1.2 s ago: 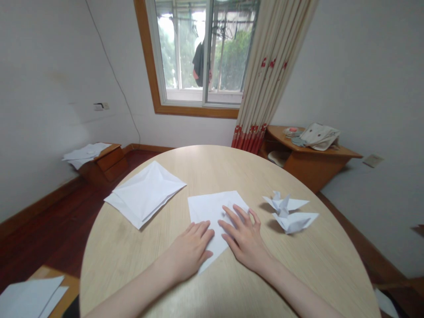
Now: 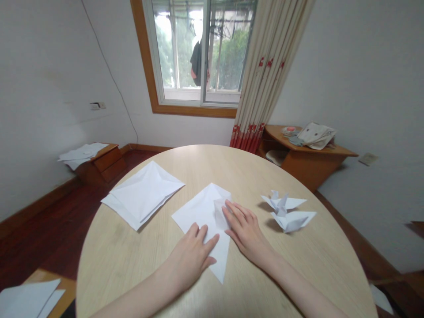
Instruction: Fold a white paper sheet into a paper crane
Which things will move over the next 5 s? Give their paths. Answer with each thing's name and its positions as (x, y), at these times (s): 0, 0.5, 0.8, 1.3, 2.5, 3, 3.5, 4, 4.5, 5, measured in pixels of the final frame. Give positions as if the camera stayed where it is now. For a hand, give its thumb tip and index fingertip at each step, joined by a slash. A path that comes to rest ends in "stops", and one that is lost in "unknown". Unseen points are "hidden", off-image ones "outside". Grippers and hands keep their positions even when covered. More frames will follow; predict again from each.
right hand: (229, 226)/(221, 208) (231, 223)/(227, 214) (231, 222)/(234, 228) (231, 224)/(235, 231) (232, 247)/(238, 255) (235, 261)/(238, 268) (237, 273)/(242, 275) (237, 274)/(242, 276) (227, 243)/(236, 255) (228, 234)/(226, 238)

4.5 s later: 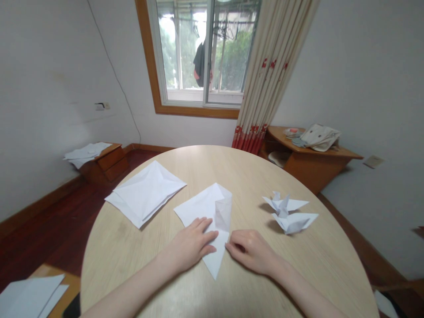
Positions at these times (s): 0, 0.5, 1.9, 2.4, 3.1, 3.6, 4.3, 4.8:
white paper sheet being folded: (210, 216) (210, 216) (213, 218) (212, 216) (211, 217) (208, 218) (205, 219) (200, 232)
left hand: (213, 249)/(218, 234) (216, 256)/(216, 237) (219, 257)/(221, 248) (231, 295)/(227, 239) (224, 276)/(227, 240) (224, 257)/(226, 246) (216, 233)/(219, 236) (218, 241)/(223, 246)
right hand: (228, 243)/(236, 255) (229, 234)/(226, 238) (239, 226)/(230, 226) (245, 229)/(230, 228) (241, 233)/(226, 235) (239, 234)/(229, 237) (232, 230)/(234, 236) (232, 231)/(232, 238)

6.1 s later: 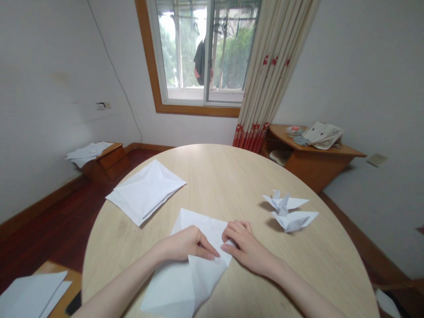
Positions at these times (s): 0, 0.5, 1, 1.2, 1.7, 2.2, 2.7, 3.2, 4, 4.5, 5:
left hand: (214, 261)/(221, 256) (213, 259)/(219, 254) (212, 257)/(218, 252) (212, 255)/(218, 249) (217, 253)/(219, 250) (218, 251)/(215, 255) (219, 251)/(211, 258) (218, 251)/(214, 255) (219, 250)/(201, 260) (219, 250)/(202, 262) (216, 247)/(216, 244)
right hand: (223, 245)/(226, 246) (224, 243)/(226, 246) (225, 240)/(225, 244) (225, 238)/(225, 241) (225, 234)/(220, 223) (229, 225)/(225, 213) (235, 214)/(231, 208) (231, 228)/(234, 236) (230, 251)/(239, 263) (231, 253)/(240, 264) (228, 250)/(234, 250)

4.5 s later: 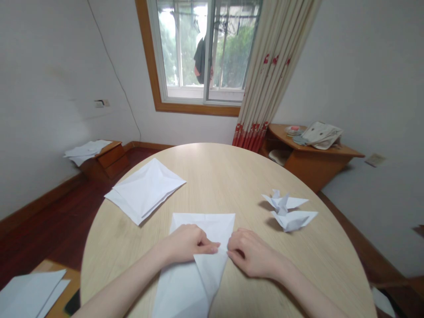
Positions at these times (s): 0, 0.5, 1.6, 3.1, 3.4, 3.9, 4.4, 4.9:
white paper sheet being folded: (195, 263) (196, 264) (200, 246) (205, 220) (208, 216) stops
left hand: (218, 249)/(201, 261) (216, 246)/(215, 243) (222, 249)/(206, 236) (202, 231)/(206, 214) (197, 224)/(205, 211) (205, 226)/(207, 214) (205, 229)/(208, 213) (202, 226)/(206, 217)
right hand: (230, 252)/(239, 263) (227, 249)/(234, 249) (228, 227)/(221, 227) (225, 244)/(219, 233) (224, 249)/(218, 239) (220, 260)/(211, 243) (223, 254)/(213, 231) (223, 252)/(215, 225)

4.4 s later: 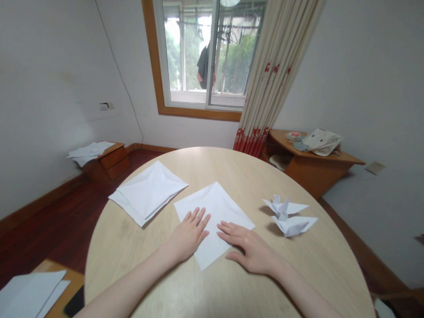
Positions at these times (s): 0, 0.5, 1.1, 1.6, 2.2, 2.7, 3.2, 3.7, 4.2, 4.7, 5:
white paper sheet being folded: (213, 220) (212, 219) (217, 216) (217, 216) (219, 213) (219, 212) (223, 215) (224, 217) (224, 221) (225, 225) (224, 225)
left hand: (207, 232)/(210, 216) (204, 229)/(208, 220) (217, 254)/(212, 227) (215, 248)/(213, 231) (207, 239)/(213, 231) (211, 237)/(210, 236) (214, 236)/(208, 234) (213, 235)/(208, 235) (218, 243)/(214, 242) (216, 247)/(215, 247) (214, 244)/(214, 246)
right hand: (224, 257)/(215, 234) (224, 255)/(216, 229) (226, 256)/(217, 230) (228, 257)/(219, 233) (243, 238)/(224, 227) (239, 229)/(233, 221) (240, 224)/(237, 214) (241, 224)/(236, 209) (228, 231)/(223, 227) (229, 234)/(226, 238) (228, 234)/(227, 238)

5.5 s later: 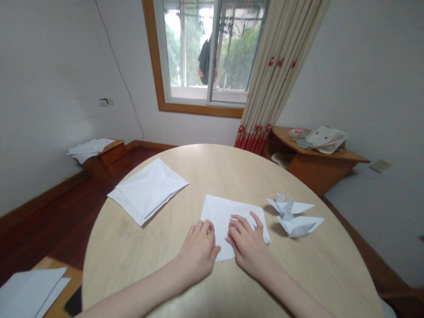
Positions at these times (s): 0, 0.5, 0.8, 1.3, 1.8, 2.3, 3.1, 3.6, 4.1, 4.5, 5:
white paper sheet being folded: (227, 225) (226, 225) (224, 226) (222, 225) (217, 222) (211, 219) stops
left hand: (217, 246)/(216, 248) (215, 245)/(217, 243) (213, 249)/(218, 241) (215, 254)/(224, 244) (219, 255)/(223, 239) (216, 248)/(220, 234) (218, 250)/(223, 232) (216, 250)/(223, 232) stops
right hand: (230, 235)/(228, 238) (230, 233)/(228, 237) (231, 231)/(229, 236) (228, 228)/(230, 233) (226, 223)/(222, 211) (233, 225)/(232, 222) (231, 228)/(233, 235) (233, 227)/(236, 234) (230, 237)/(235, 247) (230, 253)/(232, 263) (231, 271)/(237, 282)

